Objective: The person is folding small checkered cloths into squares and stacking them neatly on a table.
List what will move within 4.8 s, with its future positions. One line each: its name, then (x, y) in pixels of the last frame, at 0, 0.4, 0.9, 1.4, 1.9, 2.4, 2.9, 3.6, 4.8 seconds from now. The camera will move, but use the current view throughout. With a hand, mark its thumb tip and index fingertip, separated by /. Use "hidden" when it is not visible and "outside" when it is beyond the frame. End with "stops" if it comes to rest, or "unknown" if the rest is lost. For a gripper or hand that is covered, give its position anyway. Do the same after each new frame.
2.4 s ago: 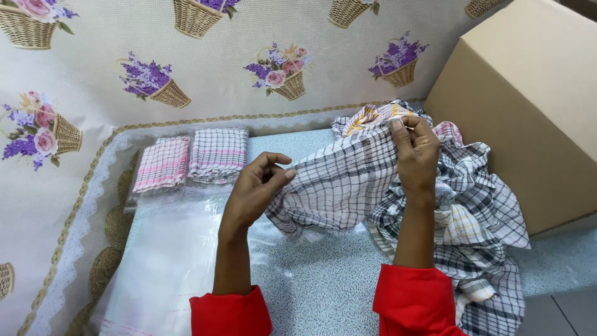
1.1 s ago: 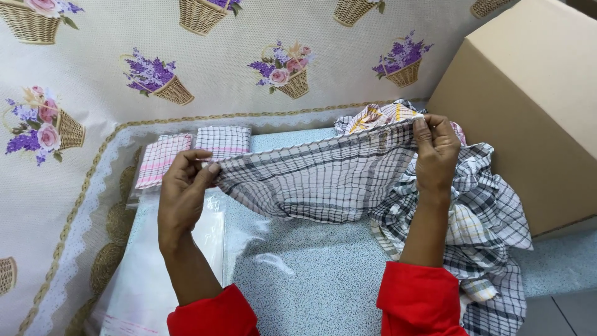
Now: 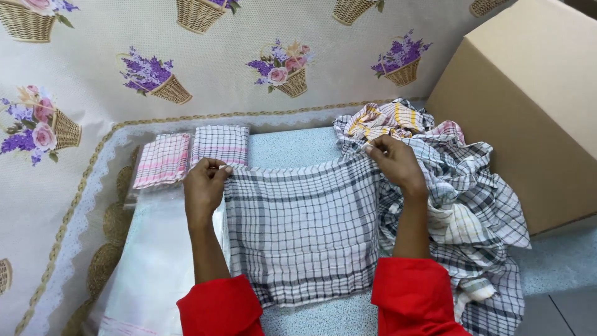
black and white checkered cloth: (302, 231) (305, 219) (309, 227) (309, 229) (298, 222) (287, 215) (293, 205) (305, 216) (330, 182)
left hand: (229, 169)/(225, 168) (276, 159)/(271, 157) (298, 166)/(297, 157) (306, 168)/(307, 160) (275, 152)/(275, 149) (254, 147)/(253, 143) (265, 150)/(261, 146) (304, 162)/(300, 160) (335, 174)/(315, 169)
right hand: (369, 148)/(369, 148) (329, 162)/(322, 155) (308, 170)/(302, 166) (307, 169)/(308, 162) (305, 184)/(301, 162) (319, 168)/(314, 164) (325, 168)/(327, 143) (310, 165)/(301, 155) (346, 138)/(343, 132)

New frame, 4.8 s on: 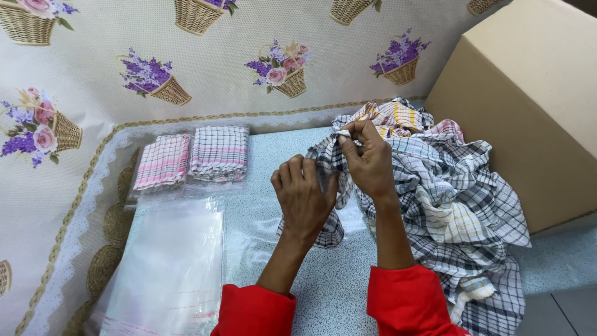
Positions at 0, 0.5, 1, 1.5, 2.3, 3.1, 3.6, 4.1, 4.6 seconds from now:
black and white checkered cloth: (328, 182) (340, 182) (346, 192) (354, 190) (356, 194) (357, 179) stops
left hand: (333, 174)/(313, 168) (320, 176)/(330, 176) (330, 187)/(332, 181) (319, 200)/(325, 194) (334, 187)/(323, 198) (306, 199)/(310, 193) (300, 196)/(308, 189) (302, 193)/(303, 188) (298, 191)/(292, 185)
right hand: (344, 137)/(342, 132) (360, 135)/(357, 129) (351, 153)/(346, 146) (376, 141)/(371, 134) (399, 132)/(397, 128) (408, 130)/(407, 126) (418, 128)/(419, 124) (417, 129)/(419, 125) (424, 127)/(424, 123)

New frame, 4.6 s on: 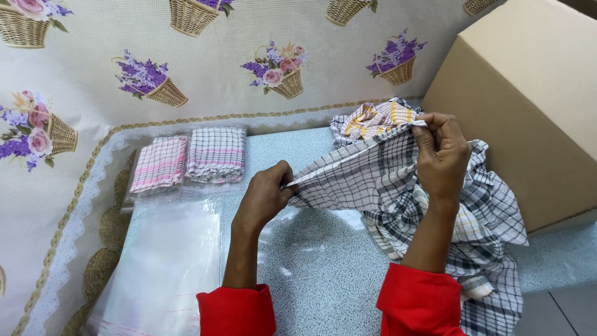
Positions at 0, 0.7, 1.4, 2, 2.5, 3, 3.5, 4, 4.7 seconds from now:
black and white checkered cloth: (353, 175) (340, 174) (332, 224) (303, 212) (291, 215) (296, 212) (298, 211) (299, 212) (302, 228)
left hand: (295, 190)/(289, 185) (271, 180)/(278, 171) (284, 217)/(278, 215) (282, 191)/(282, 181) (276, 196)/(270, 193) (317, 215)/(320, 201) (316, 218)/(319, 202) (280, 190)/(279, 179) (281, 191)/(277, 184)
right hand: (420, 125)/(420, 121) (419, 132)/(419, 127) (374, 157)/(371, 150) (334, 165)/(330, 158) (339, 170)/(336, 166) (319, 188)/(311, 187) (323, 170)/(320, 154) (316, 181)/(312, 166) (317, 177)/(316, 163)

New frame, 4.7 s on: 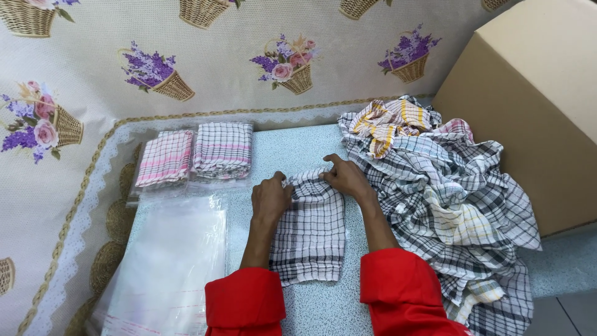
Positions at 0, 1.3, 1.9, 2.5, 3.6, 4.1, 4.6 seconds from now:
black and white checkered cloth: (309, 227) (304, 222) (303, 212) (302, 214) (309, 204) (305, 191) (302, 176)
left hand: (288, 188)/(284, 181) (271, 169)/(271, 173) (274, 172)/(278, 173) (278, 183)/(282, 183) (284, 183)/(288, 180) (293, 190)/(294, 184) (317, 218)/(305, 200)
right hand: (324, 175)/(324, 161) (328, 163)/(324, 160) (325, 165)/(324, 162) (331, 180)/(327, 177) (321, 180)/(315, 170) (318, 167)/(315, 163) (314, 166)/(311, 161)

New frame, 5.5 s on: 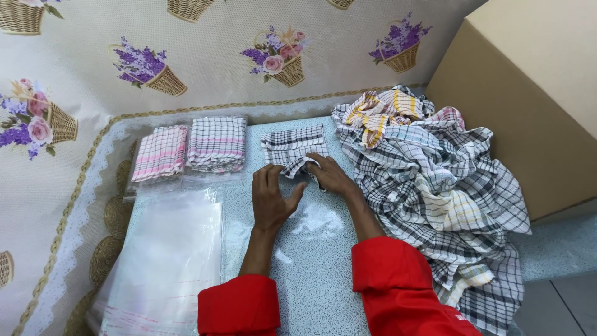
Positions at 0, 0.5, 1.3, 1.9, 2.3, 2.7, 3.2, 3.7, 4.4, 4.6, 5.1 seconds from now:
black and white checkered cloth: (295, 154) (295, 156) (295, 159) (295, 159) (296, 161) (296, 160) (296, 160) (297, 163) (301, 167) (304, 186) (309, 207)
left hand: (304, 182)/(284, 168) (285, 176)/(289, 171) (280, 190)/(284, 178) (292, 195)/(298, 186) (299, 206)/(284, 205) (308, 201)/(293, 198) (322, 208)/(310, 202) (338, 215)/(325, 195) (337, 218)/(318, 199) (342, 212)/(319, 192) (310, 197)/(302, 193)
right hand: (309, 165)/(306, 156) (298, 178)/(299, 167) (297, 193)/(302, 166) (301, 172)/(303, 168) (299, 177)/(302, 168) (306, 158)/(305, 167) (307, 157)/(307, 169) (310, 156)/(306, 165) (324, 147)/(320, 144) (333, 147)/(333, 141) (326, 157)/(331, 147)

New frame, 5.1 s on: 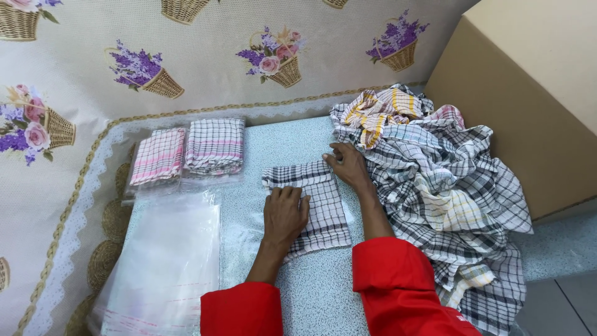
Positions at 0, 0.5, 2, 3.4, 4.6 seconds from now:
black and white checkered cloth: (308, 207) (307, 214) (303, 205) (296, 189) (298, 191)
left hand: (309, 196)/(301, 193) (273, 176)/(265, 166) (268, 199)/(270, 192) (269, 208)/(270, 203) (285, 192)/(275, 186)
right hand: (324, 157)/(329, 146) (322, 173)/(323, 163) (331, 182)/(325, 179) (329, 198)/(328, 195) (322, 198)/(322, 198)

